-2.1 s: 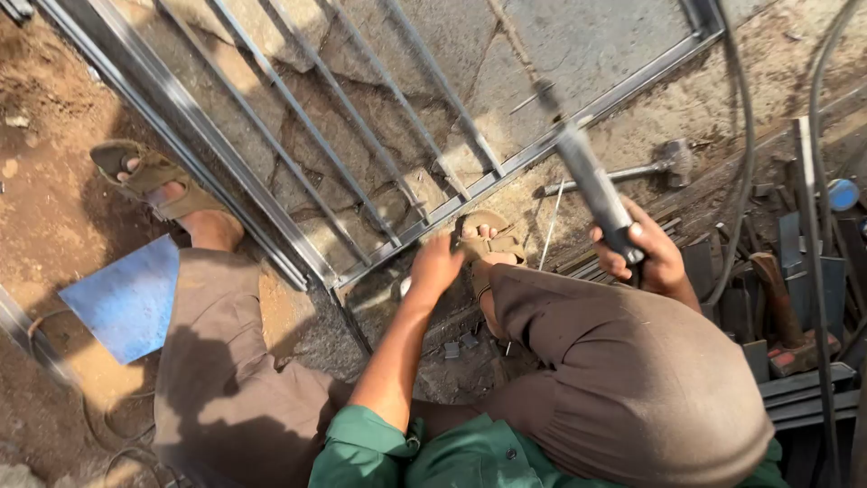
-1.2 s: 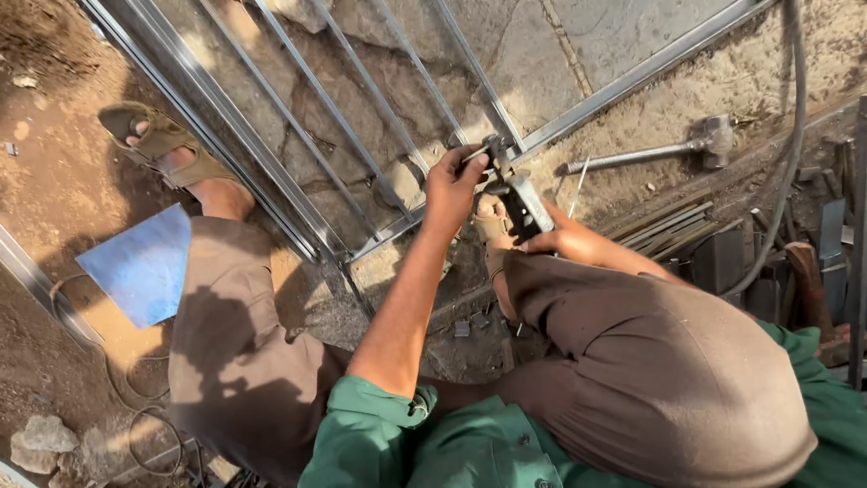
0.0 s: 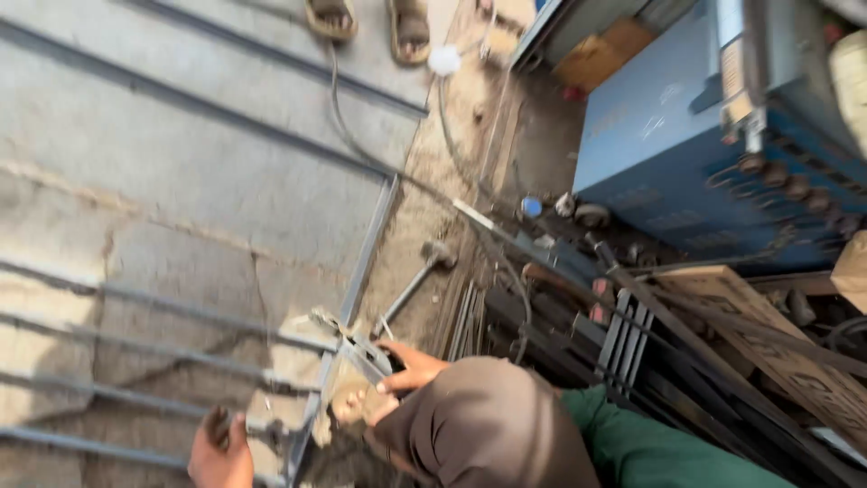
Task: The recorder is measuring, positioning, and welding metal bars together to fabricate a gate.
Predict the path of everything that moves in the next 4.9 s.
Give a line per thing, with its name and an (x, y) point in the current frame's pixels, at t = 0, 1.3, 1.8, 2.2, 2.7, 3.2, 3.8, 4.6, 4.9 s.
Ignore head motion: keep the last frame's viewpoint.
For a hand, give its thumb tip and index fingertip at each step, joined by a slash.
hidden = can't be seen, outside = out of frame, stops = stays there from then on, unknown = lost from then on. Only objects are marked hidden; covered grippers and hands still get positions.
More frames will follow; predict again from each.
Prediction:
welding electrode holder: (366, 352) (288, 424) (283, 450) (276, 456) (270, 468) (287, 461) (280, 452) (282, 402) (336, 309)
left hand: (240, 417)/(216, 410) outside outside outside outside outside outside outside outside
right hand: (382, 390)/(374, 344) (325, 436)/(294, 403) (327, 466)/(281, 433) (322, 474)/(278, 443) (329, 478)/(279, 456) (326, 479)/(288, 444) (308, 471)/(284, 427) (317, 429)/(293, 383) (358, 334)/(353, 285)

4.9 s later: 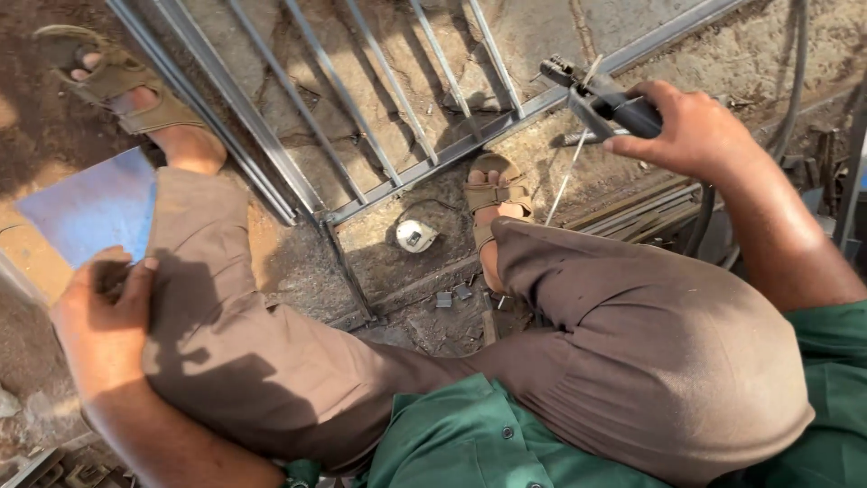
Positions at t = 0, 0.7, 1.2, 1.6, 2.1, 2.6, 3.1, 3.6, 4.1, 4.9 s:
welding electrode holder: (610, 106) (615, 121) (595, 135) (595, 138) (592, 135) (589, 135) (621, 95) outside (658, 24) (658, 24)
tape measure: (415, 236) (415, 236) (415, 236) (415, 236) (415, 236) (415, 236) (415, 236) (427, 224) (477, 184) (371, 169)
left hand: (146, 267)/(131, 266) (146, 263)/(121, 258) (138, 267)/(118, 261) (138, 270)/(117, 260) (135, 272)/(110, 261) (136, 274)/(112, 264) (132, 276)/(112, 268) (434, 216)/(415, 189) (487, 204)/(467, 175) (383, 169)/(382, 165)
right hand: (612, 152)/(648, 94) (620, 162)/(649, 111) (605, 183)/(621, 122) (604, 185)/(617, 122) (600, 180)/(617, 120) (596, 172)/(615, 124) (616, 141)/(651, 74) (635, 28)/outside (528, 126)/(533, 98) (544, 95)/(544, 92)

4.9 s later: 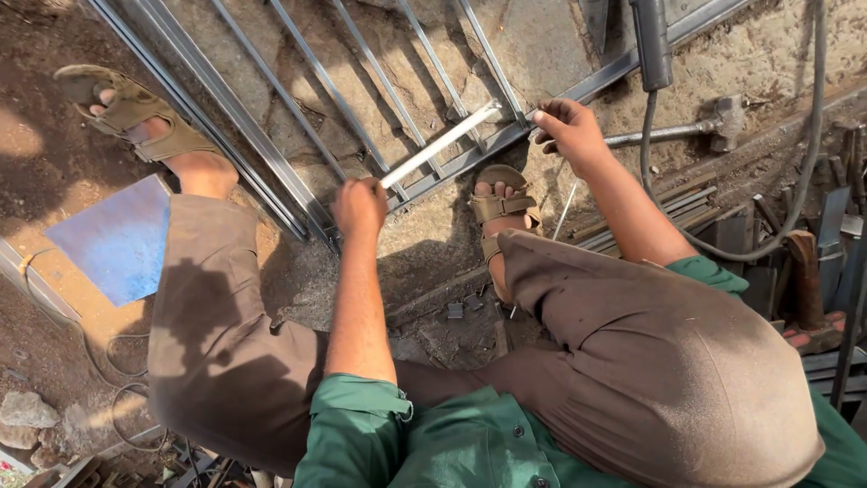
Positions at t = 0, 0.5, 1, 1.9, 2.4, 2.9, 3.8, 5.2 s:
tape measure: (368, 194) (388, 177) (383, 170) (591, 47) (536, 86) (532, 91) (501, 117) (512, 92)
thin steel bar: (282, 95) (282, 95) (282, 95) (282, 95) (282, 95) (282, 95) (282, 95) (311, 161)
thin steel bar: (387, 87) (387, 87) (387, 87) (387, 87) (395, 107) (396, 106) (395, 126) (395, 126)
left hand: (381, 193)/(380, 188) (396, 174)/(391, 172) (394, 166)/(386, 161) (434, 179)/(435, 179) (433, 166)/(425, 155) (433, 165)/(424, 154) (345, 197)/(354, 199) (374, 198)/(371, 203)
right hand: (537, 116)/(537, 112) (498, 146)/(503, 138) (486, 149)/(504, 143) (591, 57)/(566, 62) (548, 93)/(521, 96) (539, 96)/(514, 98) (512, 119)/(487, 120) (531, 97)/(507, 100)

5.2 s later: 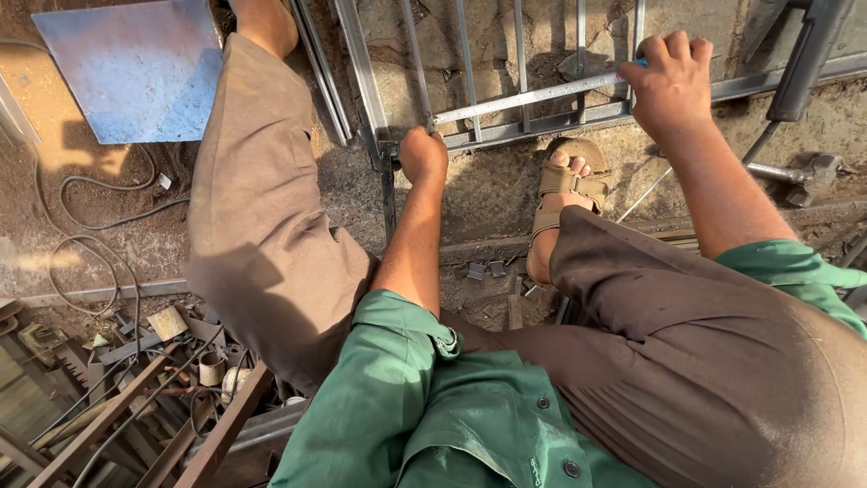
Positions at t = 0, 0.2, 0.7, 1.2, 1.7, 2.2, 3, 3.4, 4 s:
tape measure: (642, 68) (677, 55) (741, 47) (719, 53) (714, 54) (654, 78) stops
thin steel bar: (419, 65) (412, 60) (430, 50) stops
thin steel bar: (522, 64) (522, 64) (517, 45) (508, 45) (508, 45) (513, 51) stops
left hand: (439, 134)/(432, 139) (438, 137)/(428, 141) (535, 115)/(522, 105) (569, 105)/(562, 101) (563, 104)/(558, 107) (526, 117)/(514, 107) (526, 116)/(520, 112) stops
right hand: (654, 81)/(625, 75) (689, 66)/(657, 62) (747, 66)/(716, 54) (724, 71)/(691, 53) (717, 68)/(689, 53) (653, 87)/(633, 83) stops

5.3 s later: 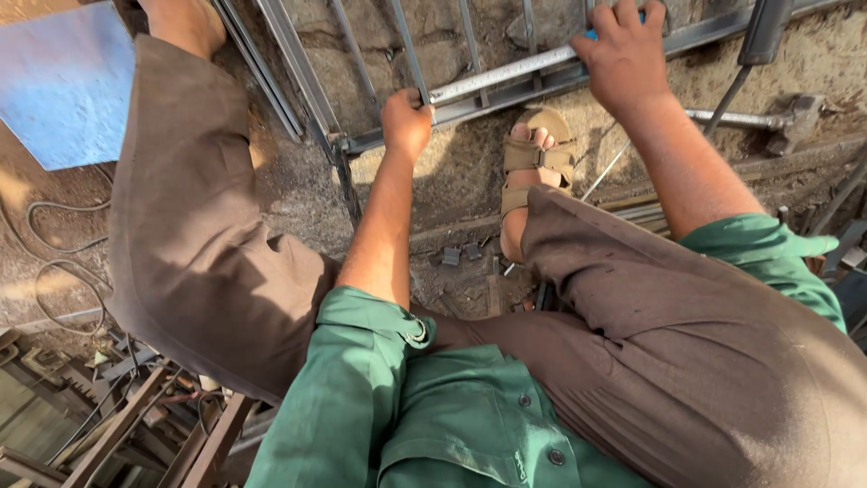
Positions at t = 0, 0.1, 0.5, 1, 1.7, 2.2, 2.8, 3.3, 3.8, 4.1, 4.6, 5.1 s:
tape measure: (601, 41) (604, 44) (604, 40) (602, 41) (556, 65) (551, 67) (500, 77) (501, 80) (656, 19) outside outside outside
thin steel bar: (358, 58) (358, 58) (358, 58) (358, 58) (358, 75) (363, 76) (381, 80) (384, 81) (373, 61) (359, 36) (359, 10) (359, 10)
thin steel bar: (410, 52) (413, 53) (414, 56) (413, 59) (423, 66) stops
thin steel bar: (531, 41) (531, 41) (531, 41) (531, 41) (531, 41) (531, 41) (531, 41) (531, 41) (531, 41) (531, 41) outside outside
left hand: (430, 106)/(423, 96) (432, 110)/(424, 100) (433, 111)/(422, 96) (434, 112)/(426, 99) (371, 89)/(365, 87) (382, 86)/(369, 82) (355, 73)/(346, 70) (391, 85)/(380, 76) (387, 80)/(376, 75) (382, 74)/(373, 70) (561, 69)/(548, 67) (550, 67)/(545, 63)
right hand: (603, 56)/(585, 55) (603, 55)/(585, 54) (605, 53)/(586, 47) (611, 54)/(586, 50) (560, 75)/(534, 69) (553, 82)/(534, 77) (501, 93)/(486, 86) (502, 95)/(486, 87) (668, 39)/(633, 21) (767, 14)/outside (733, 3)/outside (720, 3)/outside

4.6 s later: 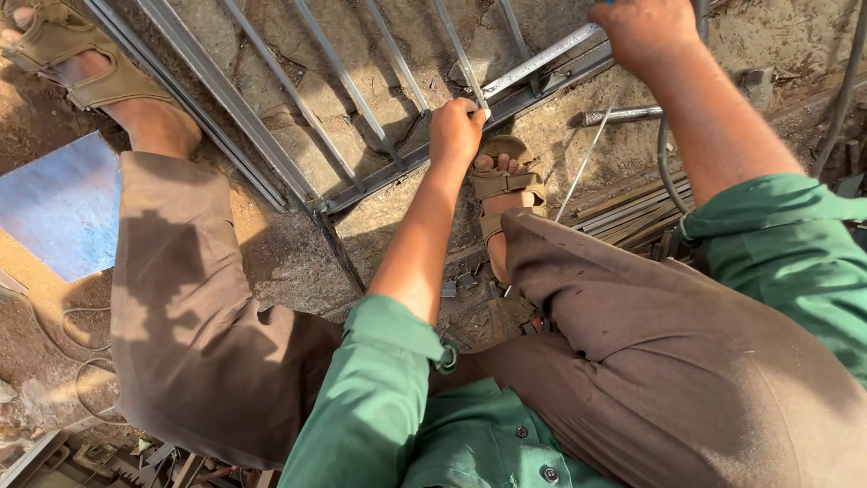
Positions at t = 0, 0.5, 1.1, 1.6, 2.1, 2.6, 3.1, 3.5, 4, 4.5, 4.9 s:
tape measure: (618, 16) (609, 20) (593, 21) (545, 52) (521, 62) (490, 75) (485, 91) (455, 112) (458, 114) (426, 125) (422, 127)
thin steel bar: (291, 92) (291, 92) (291, 92) (291, 92) (291, 92) (291, 92) (311, 125) (314, 120) (316, 129) (330, 129) (330, 129)
thin steel bar: (345, 81) (345, 81) (345, 81) (345, 81) (345, 81) (349, 102) (321, 130) stops
thin steel bar: (401, 62) (401, 62) (401, 62) (399, 76) (385, 90) stops
thin steel bar: (461, 54) (464, 52) (447, 66) stops
left hand: (487, 110)/(477, 110) (481, 109)/(476, 105) (456, 119)/(446, 118) (433, 134)/(428, 133) (359, 131)/(351, 127) (389, 148)/(380, 138) (330, 137)/(318, 138) (345, 147)/(341, 148) (345, 152)/(341, 150) (297, 131)/(291, 133) (341, 134)/(335, 137)
right hand: (627, 28)/(594, 15) (617, 29)/(591, 23) (601, 37)/(572, 31) (548, 73)/(531, 63) (529, 77)/(504, 73) (489, 93)/(481, 90) (489, 102)/(469, 101) (457, 125)/(445, 120) (465, 128)/(440, 124) (431, 138)/(412, 125) (428, 141)/(417, 131)

